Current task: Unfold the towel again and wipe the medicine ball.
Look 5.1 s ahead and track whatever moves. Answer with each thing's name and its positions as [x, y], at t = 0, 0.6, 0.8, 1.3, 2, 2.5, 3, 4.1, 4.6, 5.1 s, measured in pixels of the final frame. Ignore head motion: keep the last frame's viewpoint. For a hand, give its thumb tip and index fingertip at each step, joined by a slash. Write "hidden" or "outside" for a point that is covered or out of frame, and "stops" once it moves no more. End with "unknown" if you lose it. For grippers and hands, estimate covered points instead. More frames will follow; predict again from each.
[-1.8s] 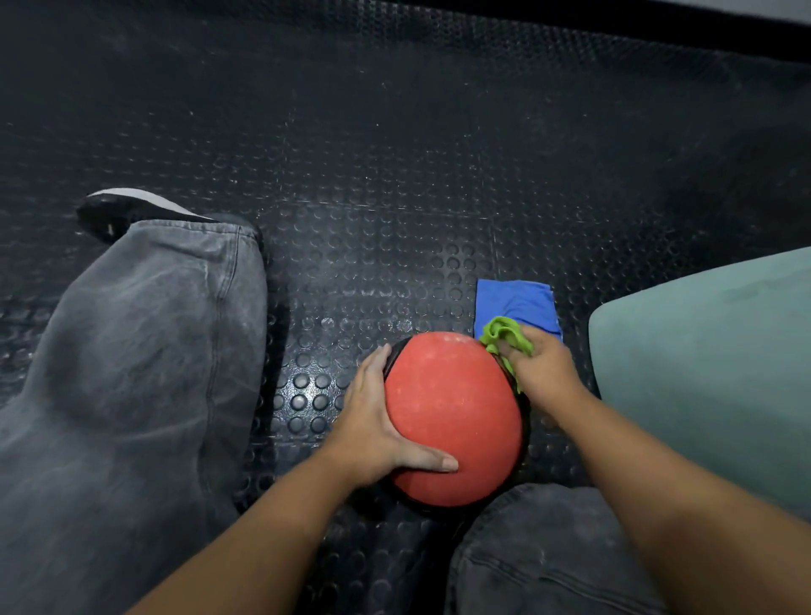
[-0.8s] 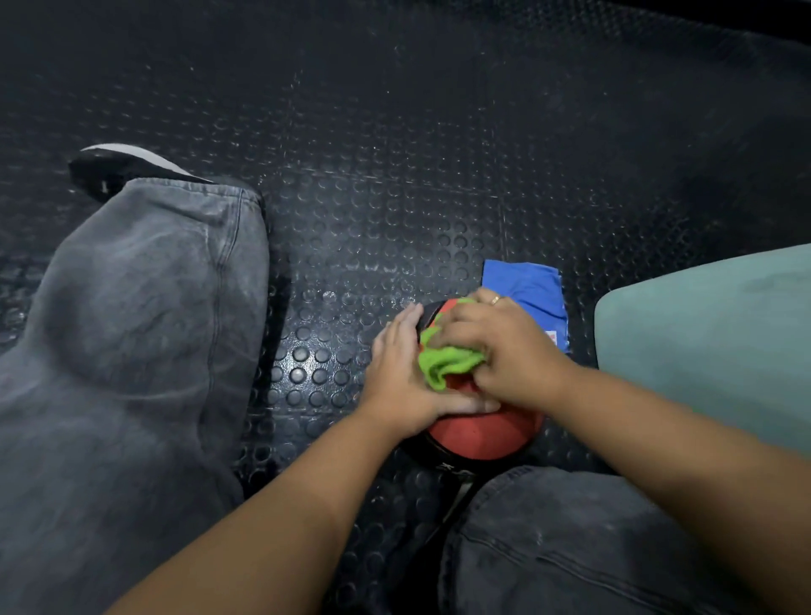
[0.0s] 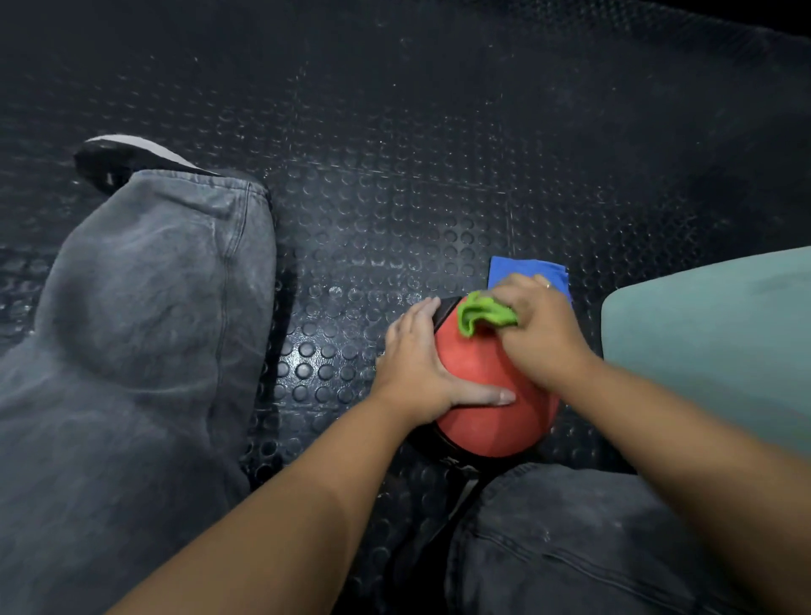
red and black medicine ball: [484, 384] [476, 384] [478, 385] [440, 374] [475, 355] [477, 340] [477, 324] [470, 312] [484, 309] [487, 305]
green towel: [485, 313] [470, 280] [467, 320] [539, 270] [489, 303] [471, 269] [514, 277] [500, 275] [529, 241] [526, 252]
left hand: [512, 399]/[437, 296] [489, 393]/[421, 301] [488, 399]/[423, 303] [417, 411]/[399, 287] [515, 382]/[447, 269] [492, 376]/[437, 260] [512, 334]/[431, 246] [499, 352]/[442, 236] [523, 338]/[463, 231] [526, 330]/[470, 229]
right hand: [497, 325]/[469, 314] [467, 289]/[459, 289] [479, 337]/[434, 325] [534, 237]/[527, 248] [501, 332]/[483, 300] [492, 287]/[472, 264] [544, 316]/[515, 266] [502, 282]/[501, 270] [538, 252]/[532, 237] [547, 263]/[528, 239]

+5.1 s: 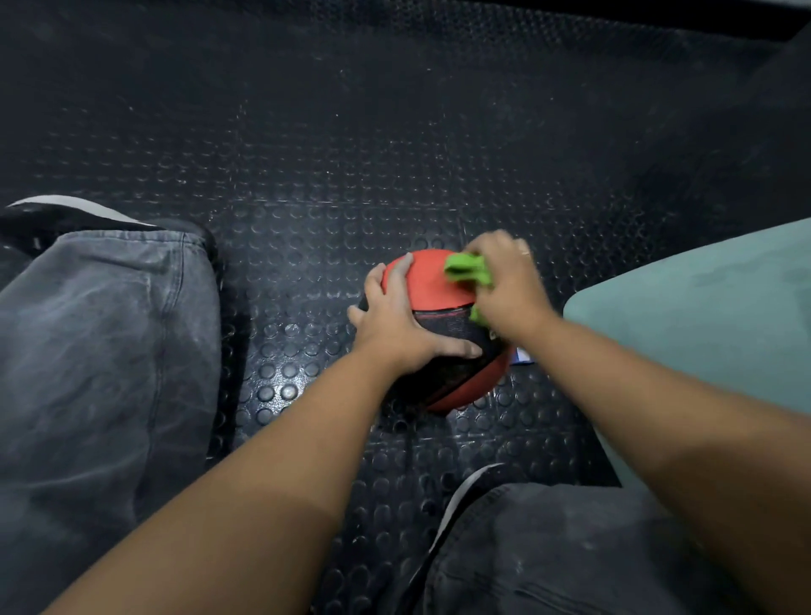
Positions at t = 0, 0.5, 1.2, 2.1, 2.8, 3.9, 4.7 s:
red and black medicine ball: [436, 331] [434, 346] [401, 416] [371, 443] [356, 448] stops
green towel: [469, 273] [552, 264] [447, 318] [444, 353] [443, 379] [371, 369] [354, 352]
left hand: [476, 353]/[412, 255] [450, 401]/[404, 276] [413, 469]/[333, 336] [329, 374]/[324, 353] [290, 389]/[312, 361] [292, 382]/[284, 358] [288, 384]/[295, 361]
right hand: [490, 282]/[470, 260] [536, 260]/[536, 256] [435, 319]/[434, 321] [424, 353]/[425, 362] [431, 378]/[422, 365] [344, 368]/[347, 360] [358, 366]/[343, 361]

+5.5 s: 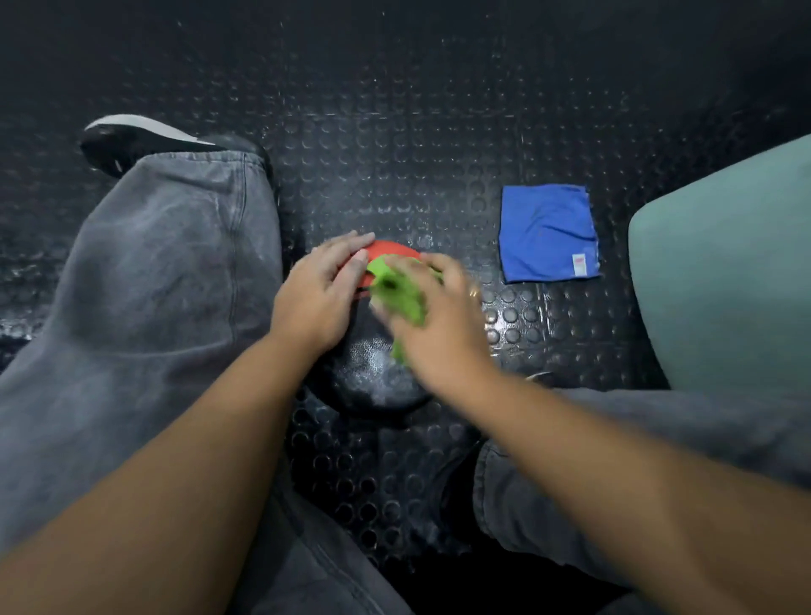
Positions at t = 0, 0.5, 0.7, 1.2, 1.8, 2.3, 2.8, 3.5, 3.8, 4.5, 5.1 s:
red and black medicine ball: [380, 330] [383, 317] [377, 314] [407, 326] [415, 317] [415, 316] [411, 313] [407, 319] [409, 324] [425, 351] [410, 350]
green towel: [399, 294] [411, 225] [378, 282] [453, 297] [444, 220] [421, 218] [438, 254] [433, 262] [492, 230] [451, 281] [427, 306]
left hand: [364, 254]/[374, 237] [326, 238]/[341, 230] [319, 231]/[331, 232] [407, 247]/[408, 223] [372, 260]/[373, 237] [379, 264]/[373, 236] [408, 239]/[408, 216] [367, 264]/[373, 238] [361, 265]/[370, 241] [440, 399]/[400, 255] [429, 391]/[389, 255]
right hand: [384, 304]/[390, 268] [405, 235]/[400, 224] [384, 307]/[355, 266] [451, 267]/[456, 259] [429, 225]/[442, 240] [430, 221]/[429, 228] [448, 267]/[425, 238] [458, 279]/[412, 248] [491, 225]/[473, 206] [428, 271]/[433, 271] [438, 312]/[409, 298]

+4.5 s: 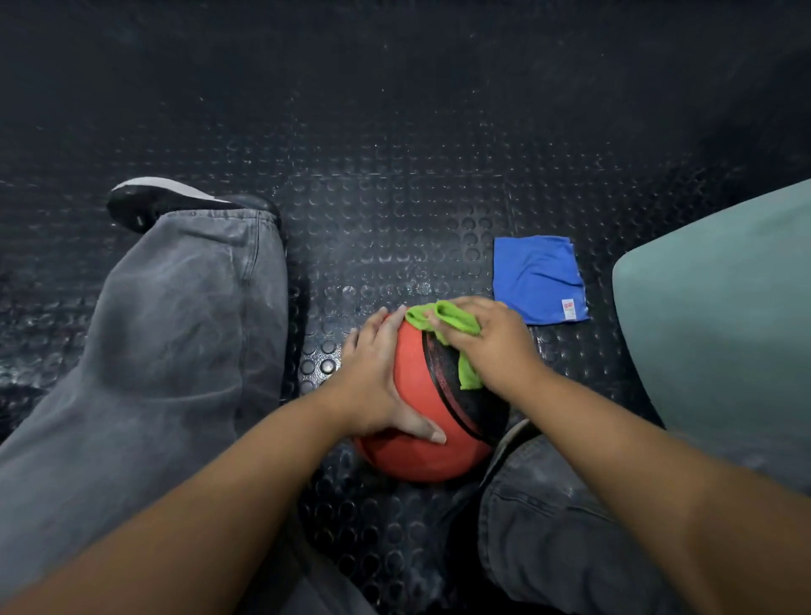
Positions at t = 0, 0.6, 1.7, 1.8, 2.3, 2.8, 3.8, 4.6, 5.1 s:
red and black medicine ball: [428, 396] [415, 394] [415, 388] [411, 389] [423, 389] [424, 391] [415, 379] [403, 383] [406, 390]
green towel: [451, 328] [429, 353] [428, 326] [437, 359] [430, 309] [445, 294] [413, 293] [500, 267] [419, 309]
left hand: [444, 442]/[403, 304] [434, 434]/[393, 304] [436, 411]/[383, 300] [437, 414]/[384, 301] [446, 412]/[394, 302] [448, 426]/[403, 303] [446, 408]/[381, 295] [426, 332]/[378, 305] [355, 322]/[360, 307]
right hand: [430, 320]/[434, 319] [440, 359]/[413, 345] [427, 320]/[419, 321] [444, 359]/[419, 344] [426, 303]/[425, 302] [434, 283]/[435, 282] [438, 299]/[421, 283] [487, 258]/[505, 206] [400, 290]/[411, 296]

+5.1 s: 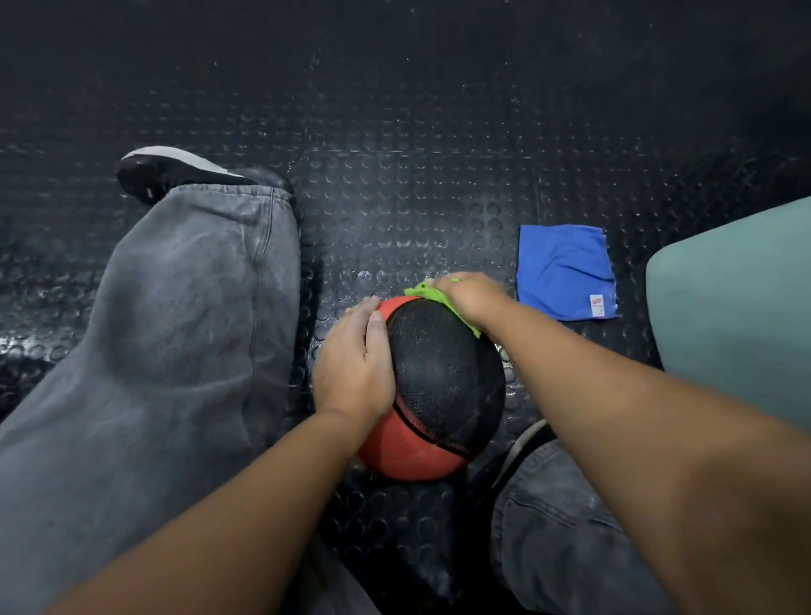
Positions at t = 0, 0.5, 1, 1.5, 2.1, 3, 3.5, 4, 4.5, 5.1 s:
red and black medicine ball: [423, 388] [406, 384] [399, 369] [394, 350] [394, 350] [385, 355] [384, 354] [388, 352] [393, 351] [395, 354]
green towel: [438, 301] [422, 332] [498, 307] [414, 296] [412, 309] [416, 307] [400, 309] [419, 295] [417, 282] [454, 289]
left hand: [372, 314]/[377, 296] [358, 302]/[367, 298] [324, 289]/[342, 296] [360, 290]/[352, 266] [359, 287]/[346, 264] [350, 301]/[338, 277] [343, 300]/[332, 277] [341, 299]/[335, 273] stops
right hand: [420, 280]/[430, 286] [414, 344]/[414, 322] [515, 269]/[500, 280] [411, 275]/[419, 262] [388, 319]/[404, 293] [416, 325]/[404, 302] [382, 322]/[388, 306] [389, 262]/[412, 280] [402, 248]/[422, 274] [439, 269]/[446, 266]

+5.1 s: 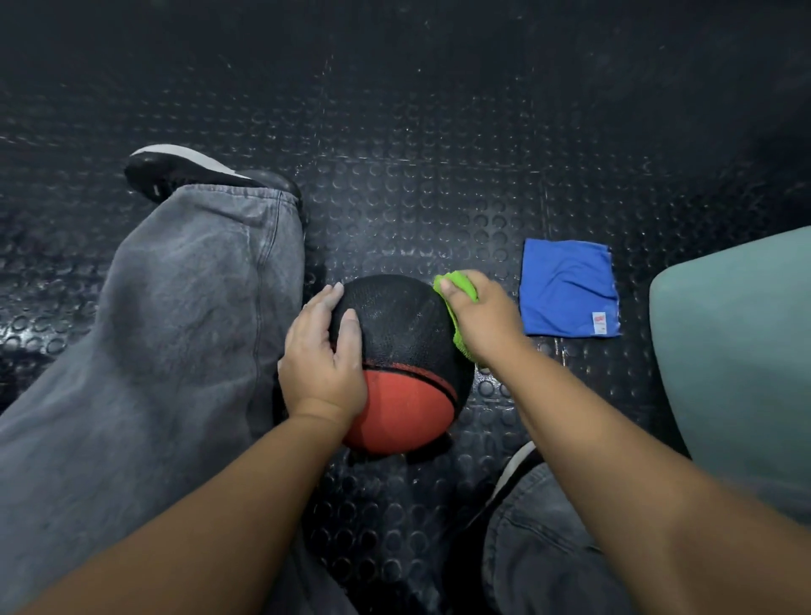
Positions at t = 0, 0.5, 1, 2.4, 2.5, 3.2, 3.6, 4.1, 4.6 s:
red and black medicine ball: [394, 364] [383, 359] [387, 362] [391, 350] [389, 350] [392, 334] [392, 333] [397, 358] [425, 375]
green towel: [456, 301] [408, 313] [424, 300] [440, 267] [434, 267] [417, 315] [406, 302] [494, 262] [458, 277]
left hand: [345, 310]/[342, 282] [343, 302]/[344, 276] [343, 305]/[346, 279] [347, 279]/[349, 264] [345, 278]/[346, 265] [350, 256]/[351, 253] [350, 256]/[350, 256] [427, 349]/[360, 269] [468, 409]/[391, 279]
right hand: [442, 280]/[449, 277] [447, 339]/[399, 307] [450, 327]/[410, 299] [470, 281]/[432, 259] [461, 287]/[422, 264] [444, 344]/[408, 312] [441, 327]/[405, 293] [484, 264]/[496, 231] [456, 275]/[456, 268]

